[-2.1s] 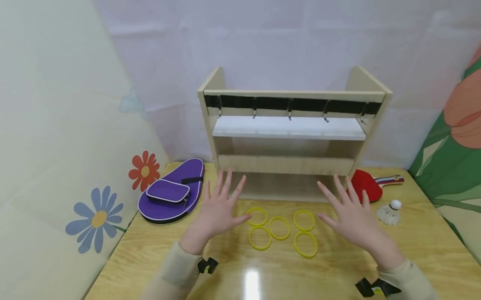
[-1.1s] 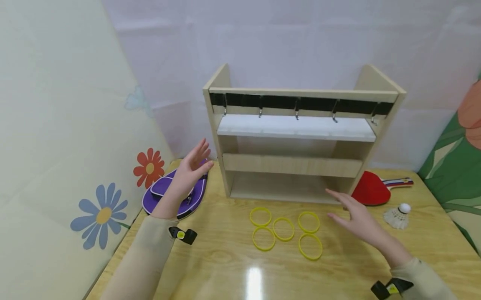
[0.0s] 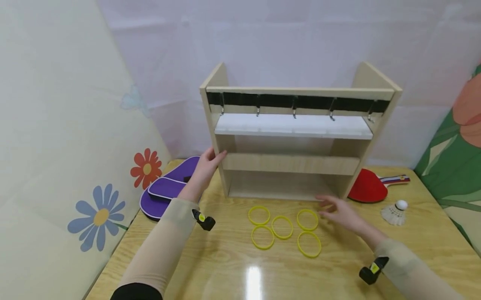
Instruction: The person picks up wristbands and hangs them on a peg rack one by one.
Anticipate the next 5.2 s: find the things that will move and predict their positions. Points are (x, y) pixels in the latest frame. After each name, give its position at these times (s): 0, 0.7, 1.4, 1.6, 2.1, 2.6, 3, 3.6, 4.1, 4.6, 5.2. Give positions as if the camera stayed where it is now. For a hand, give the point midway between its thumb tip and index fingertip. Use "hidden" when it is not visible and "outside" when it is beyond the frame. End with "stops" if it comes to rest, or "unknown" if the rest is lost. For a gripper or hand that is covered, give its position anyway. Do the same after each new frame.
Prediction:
yellow wristband: (307, 219) (307, 219) (307, 220) (307, 219) (307, 219) (307, 212) (305, 205) (297, 194) (284, 179) (273, 156) (242, 136)
right hand: (300, 204) (297, 211) (296, 213) (296, 213) (298, 212) (299, 205) (297, 198) (290, 188) (281, 174) (270, 154) (242, 139)

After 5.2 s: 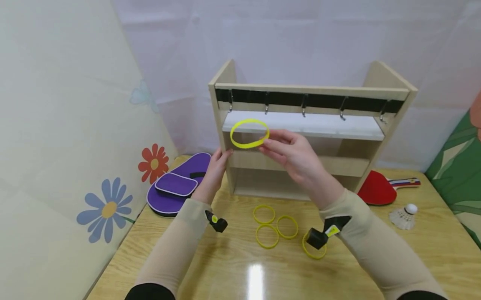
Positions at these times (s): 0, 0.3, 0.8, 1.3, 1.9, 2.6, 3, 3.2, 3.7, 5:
yellow wristband: (250, 134) (240, 125) (238, 119) (236, 122) (232, 124) stops
right hand: (249, 137) (239, 132) (234, 128) (231, 131) (231, 132) (230, 136) (244, 145) (253, 150) (269, 169) (295, 208)

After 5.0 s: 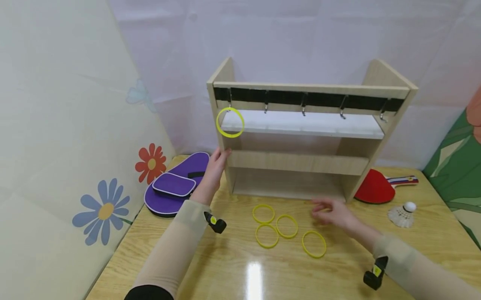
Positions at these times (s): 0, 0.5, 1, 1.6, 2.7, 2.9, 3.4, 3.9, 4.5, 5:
yellow wristband: (314, 244) (314, 244) (314, 244) (314, 244) (312, 223) (310, 216) (303, 197) (301, 175) (289, 159) (275, 139)
right hand: (295, 207) (297, 218) (297, 225) (297, 230) (299, 210) (297, 204) (293, 189) (291, 169) (283, 153) (271, 136)

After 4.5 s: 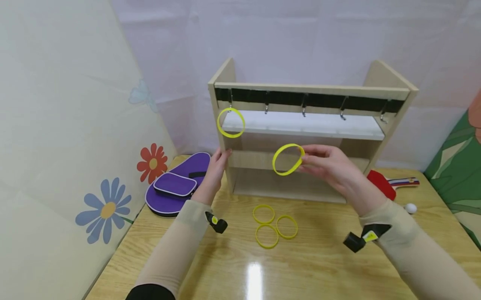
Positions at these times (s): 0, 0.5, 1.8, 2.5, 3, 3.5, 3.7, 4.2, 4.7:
yellow wristband: (289, 159) (275, 139) (270, 124) (268, 124) stops
right hand: (283, 153) (271, 136) (265, 131) (260, 133) (260, 136) (264, 150) (266, 158) (269, 178) (274, 197)

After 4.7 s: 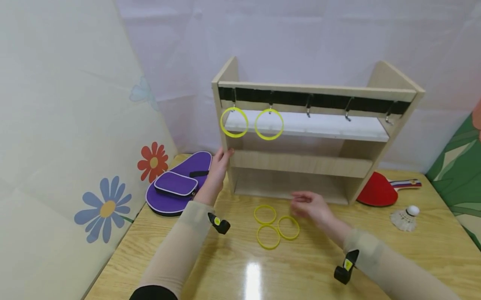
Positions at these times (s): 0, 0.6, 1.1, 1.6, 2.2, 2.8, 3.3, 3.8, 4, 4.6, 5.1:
yellow wristband: (289, 227) (289, 227) (289, 227) (289, 228) (292, 228) (298, 208) (302, 190) (306, 172) (310, 160) (313, 131) (312, 125)
right hand: (275, 198) (278, 212) (277, 216) (277, 219) (281, 218) (289, 199) (294, 182) (301, 165) (305, 155) (307, 131) (306, 127)

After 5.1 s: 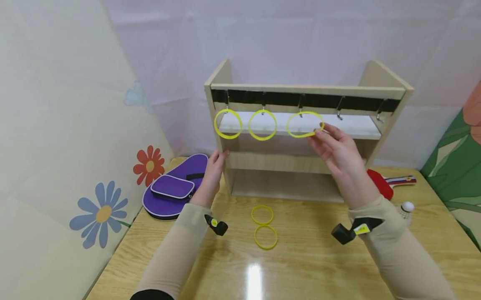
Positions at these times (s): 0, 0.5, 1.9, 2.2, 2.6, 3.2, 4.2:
right hand: (299, 126) (294, 131) (272, 174) (268, 187) (262, 203) (260, 220) (257, 229)

